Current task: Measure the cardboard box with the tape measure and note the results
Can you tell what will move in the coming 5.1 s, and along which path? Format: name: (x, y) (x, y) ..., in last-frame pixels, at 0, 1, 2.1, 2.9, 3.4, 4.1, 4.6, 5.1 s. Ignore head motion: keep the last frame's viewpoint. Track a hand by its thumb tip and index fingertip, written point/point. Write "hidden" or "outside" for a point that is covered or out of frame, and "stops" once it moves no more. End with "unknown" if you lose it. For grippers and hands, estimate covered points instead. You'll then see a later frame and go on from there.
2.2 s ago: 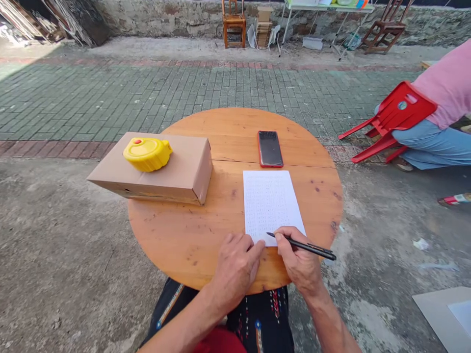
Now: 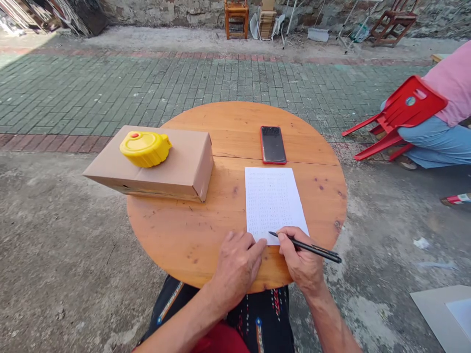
black pen: (305, 246) (308, 248) (305, 247) (308, 247) (281, 219) (270, 222) stops
left hand: (256, 247)/(265, 246) (256, 247)/(265, 246) (255, 247)/(266, 246) (256, 248)/(266, 247) (249, 247)/(261, 241) (242, 245)/(247, 224) (207, 275)/(216, 252) (143, 283)/(136, 266)
right hand: (281, 233)/(277, 238) (283, 234)/(278, 239) (283, 232)/(278, 237) (291, 230)/(287, 223) (298, 218)/(275, 206) (298, 235)/(294, 218) (301, 239)/(302, 222) (141, 162)/(150, 124)

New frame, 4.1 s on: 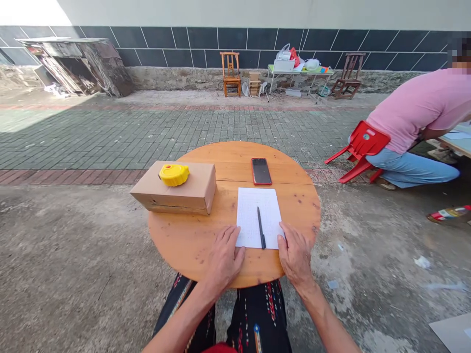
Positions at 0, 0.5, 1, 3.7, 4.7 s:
yellow tape measure: (174, 175) (174, 175) (174, 175) (241, 194) (245, 180)
left hand: (238, 246)/(241, 229) (211, 269)/(218, 247) (156, 285)/(153, 266) (103, 209)/(101, 225) (134, 203)/(124, 222)
right hand: (281, 235)/(278, 223) (283, 237)/(284, 226) (170, 182)/(178, 159) unknown

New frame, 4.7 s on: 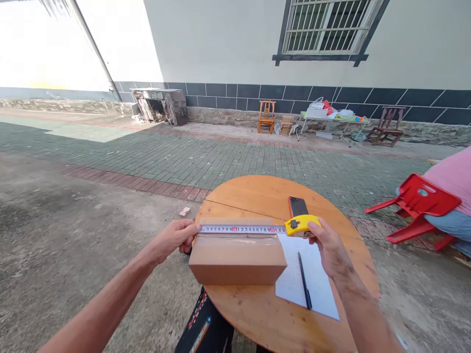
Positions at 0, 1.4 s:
yellow tape measure: (302, 226) (264, 286)
left hand: (204, 225)/(191, 240) (239, 220)/(229, 227)
right hand: (308, 222)/(303, 224) (252, 294)/(263, 267)

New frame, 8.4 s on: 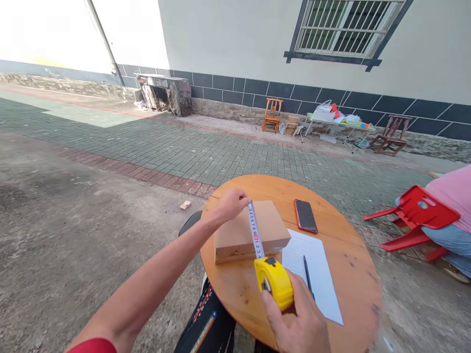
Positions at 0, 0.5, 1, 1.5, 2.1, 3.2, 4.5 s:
black pen: (308, 278) (308, 278) (308, 278) (308, 278) (315, 290) (359, 324) (340, 311)
yellow tape measure: (274, 281) (271, 242) (248, 215) stops
brown cardboard box: (251, 231) (251, 231) (248, 229) (240, 224) stops
left hand: (249, 202)/(246, 209) (221, 257)/(226, 247) (219, 254)/(214, 233) (209, 227)/(206, 213) (255, 338)/(264, 330) (304, 329)/(317, 320) (304, 331)/(313, 316)
right hand: (270, 288)/(276, 269) (272, 255)/(272, 233) (274, 228)/(274, 213) (293, 245)/(287, 237) (320, 287)/(313, 294) (331, 303)/(324, 302) (318, 295)/(313, 299)

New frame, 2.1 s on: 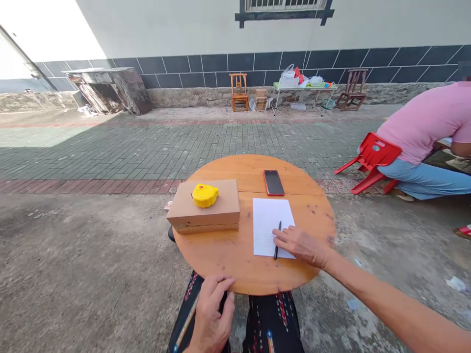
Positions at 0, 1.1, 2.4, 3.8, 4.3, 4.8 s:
black pen: (277, 240) (309, 254) (297, 250) (298, 251) stops
left hand: (229, 292)/(236, 283) (272, 272)/(282, 262) stops
right hand: (283, 237)/(280, 244) (290, 246)/(287, 247) (281, 243)/(279, 248) stops

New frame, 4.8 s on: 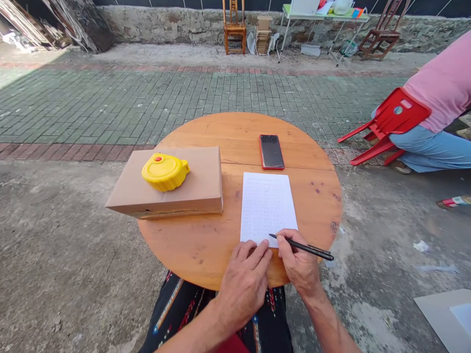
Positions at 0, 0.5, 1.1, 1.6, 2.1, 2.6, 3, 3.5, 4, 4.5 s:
black pen: (302, 247) (300, 246) (300, 246) (300, 247) (302, 248) (302, 248) (308, 246) (305, 247) (305, 247) (317, 249)
right hand: (280, 235)/(276, 240) (279, 236)/(275, 240) (280, 236)/(275, 240) (280, 236)/(276, 241) (282, 235)/(277, 239) (281, 236)/(277, 240) (286, 235)/(283, 239) (285, 234)/(280, 240) (284, 235)/(280, 239) (291, 234)/(288, 237)

